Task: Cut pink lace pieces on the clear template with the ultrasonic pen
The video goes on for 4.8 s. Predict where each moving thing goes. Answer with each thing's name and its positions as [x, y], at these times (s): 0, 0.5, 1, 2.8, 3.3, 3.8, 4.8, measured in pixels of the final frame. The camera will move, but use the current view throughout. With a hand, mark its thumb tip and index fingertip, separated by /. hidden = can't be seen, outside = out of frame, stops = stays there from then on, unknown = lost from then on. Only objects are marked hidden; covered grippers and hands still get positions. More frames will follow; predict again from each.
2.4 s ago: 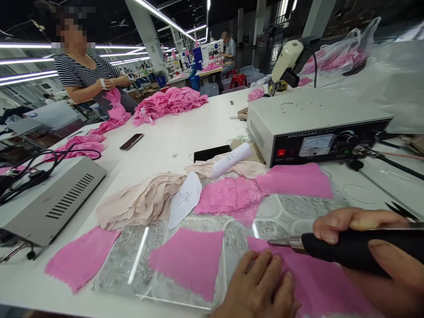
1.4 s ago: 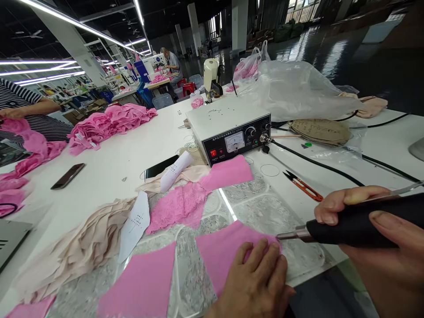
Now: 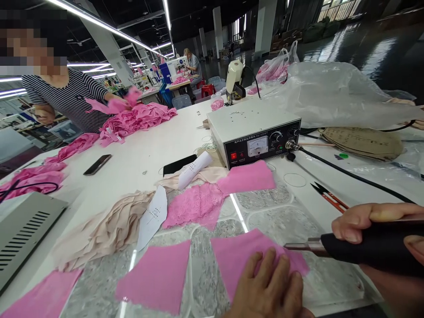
pink fabric piece with lace layer: [246, 258] [246, 258] [246, 258] [240, 270] [213, 266] [186, 262] [160, 279]
left hand: [319, 312]/[298, 275] [318, 315]/[297, 276] [295, 283]/[282, 258] [267, 245]/[259, 233] unknown

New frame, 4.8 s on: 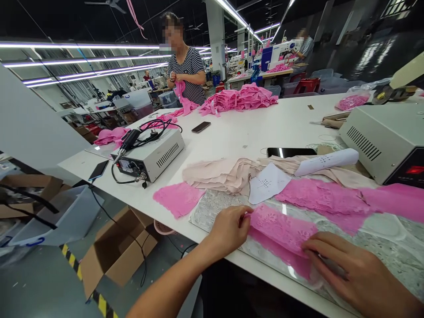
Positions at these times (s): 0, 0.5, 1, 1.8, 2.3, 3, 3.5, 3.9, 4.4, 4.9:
pink fabric piece with lace layer: [282, 229] [284, 237] [217, 200] [177, 198] stops
pink fabric piece with lace layer: [285, 254] [278, 246] [212, 210] hidden hidden hidden hidden hidden hidden hidden
pink lace piece: hidden hidden hidden [304, 191] [316, 195] [296, 246] [302, 249] [284, 240] [266, 232] [266, 232]
left hand: [248, 217]/[255, 213] [242, 226]/[246, 229] [187, 181]/[193, 183] [267, 199]/[272, 203] [297, 196]/[294, 189] [268, 230]/[273, 232] [271, 239]/[274, 232] [263, 242]/[271, 230] [289, 204]/[288, 201] [282, 188]/[285, 191]

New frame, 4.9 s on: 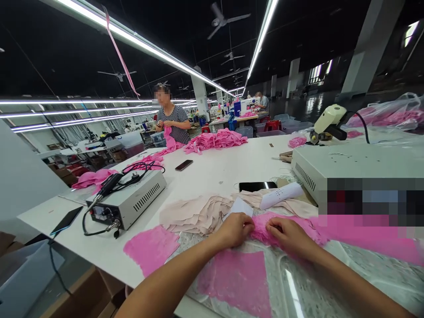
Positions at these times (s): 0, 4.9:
pink lace piece: [278, 227] [280, 261]
left hand: [250, 225]/[255, 228] [247, 237]/[247, 243]
right hand: [261, 226]/[268, 231] [310, 270]/[295, 263]

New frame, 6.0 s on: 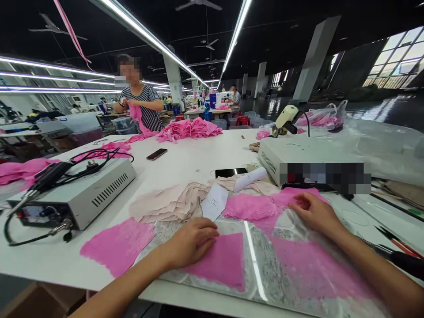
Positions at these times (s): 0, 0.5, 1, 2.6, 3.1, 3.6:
plain pink fabric piece: [301, 197] [301, 197] [306, 194] [305, 195] [306, 193] [321, 182]
left hand: [214, 239]/[222, 239] [282, 204]/[286, 199] [286, 197]/[281, 192] [287, 196]/[284, 193] [289, 194]/[285, 188] [300, 192]/[297, 186]

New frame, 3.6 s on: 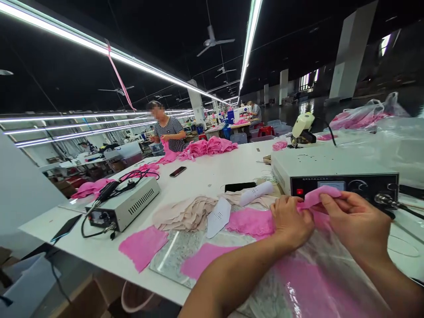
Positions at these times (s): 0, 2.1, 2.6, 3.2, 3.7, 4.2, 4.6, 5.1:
plain pink fabric piece: [319, 197] [384, 198] [309, 199] [324, 274] [333, 299] [334, 302] [324, 298] [330, 298]
left hand: [306, 209]/[305, 202] [377, 254]/[366, 221] [295, 219]/[296, 194] [285, 281]/[309, 277] [293, 305]/[315, 296] [295, 308]/[316, 299] [294, 306]/[316, 301] outside/[319, 300]

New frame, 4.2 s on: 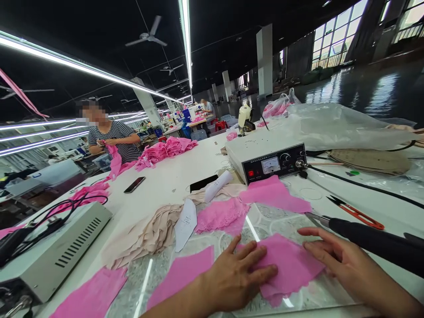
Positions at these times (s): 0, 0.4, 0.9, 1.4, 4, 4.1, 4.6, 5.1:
black ultrasonic pen: [381, 242] [381, 242] [381, 242] [381, 242] [419, 223] outside [420, 203] [406, 201]
plain pink fabric piece: [287, 264] [281, 264] [284, 264] [298, 257] [290, 265] stops
left hand: [263, 289]/[276, 270] [262, 288]/[276, 271] [275, 317]/[278, 270] [294, 291]/[299, 261] [303, 264]/[314, 254] [305, 265]/[315, 252] [306, 268]/[316, 261] [307, 270]/[315, 260]
right hand: [301, 244]/[294, 237] [289, 242]/[274, 226] [309, 248]/[300, 236] [328, 256]/[315, 247] [373, 222]/[392, 213] [387, 213]/[410, 206] outside [407, 221]/[419, 217]

